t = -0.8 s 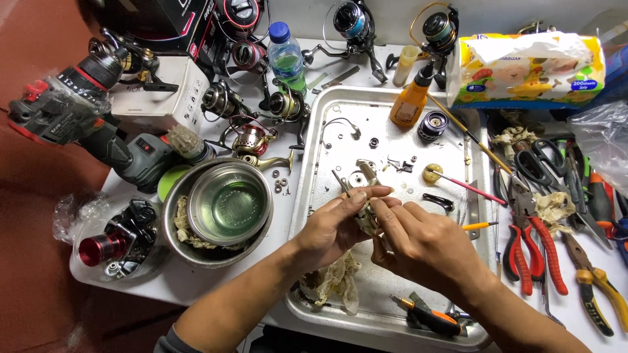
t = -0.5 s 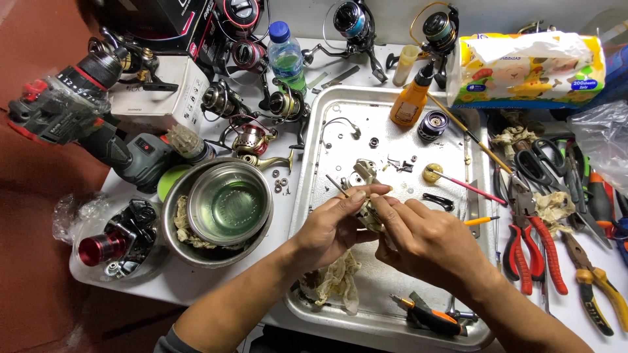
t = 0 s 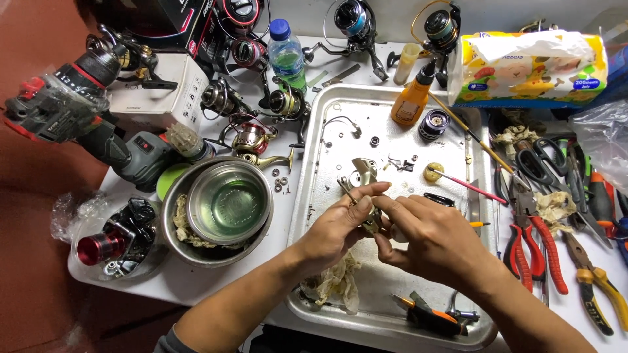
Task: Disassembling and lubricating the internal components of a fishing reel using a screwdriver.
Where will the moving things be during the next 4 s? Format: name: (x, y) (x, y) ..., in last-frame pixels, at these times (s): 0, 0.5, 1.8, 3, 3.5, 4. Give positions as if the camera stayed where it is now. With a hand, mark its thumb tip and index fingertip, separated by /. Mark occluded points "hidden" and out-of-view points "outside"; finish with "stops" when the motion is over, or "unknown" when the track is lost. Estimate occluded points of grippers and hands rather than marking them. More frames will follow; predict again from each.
silver fishing reel body with shaft: (370, 214) (375, 216) (369, 220) (379, 226) (382, 224) (384, 220)
small yellow-orange screwdriver: (476, 225) (475, 232) (470, 210) (484, 219) (480, 223) hidden
left hand: (364, 201)/(386, 187) (368, 205)/(387, 186) (384, 253)/(360, 193) (381, 253)/(375, 214) (380, 253)/(378, 217) (377, 232)/(373, 212)
right hand: (381, 232)/(373, 201) (382, 231)/(373, 202) (391, 224)/(381, 212) (391, 238)/(379, 210) (385, 243)/(376, 204) (390, 246)/(387, 205)

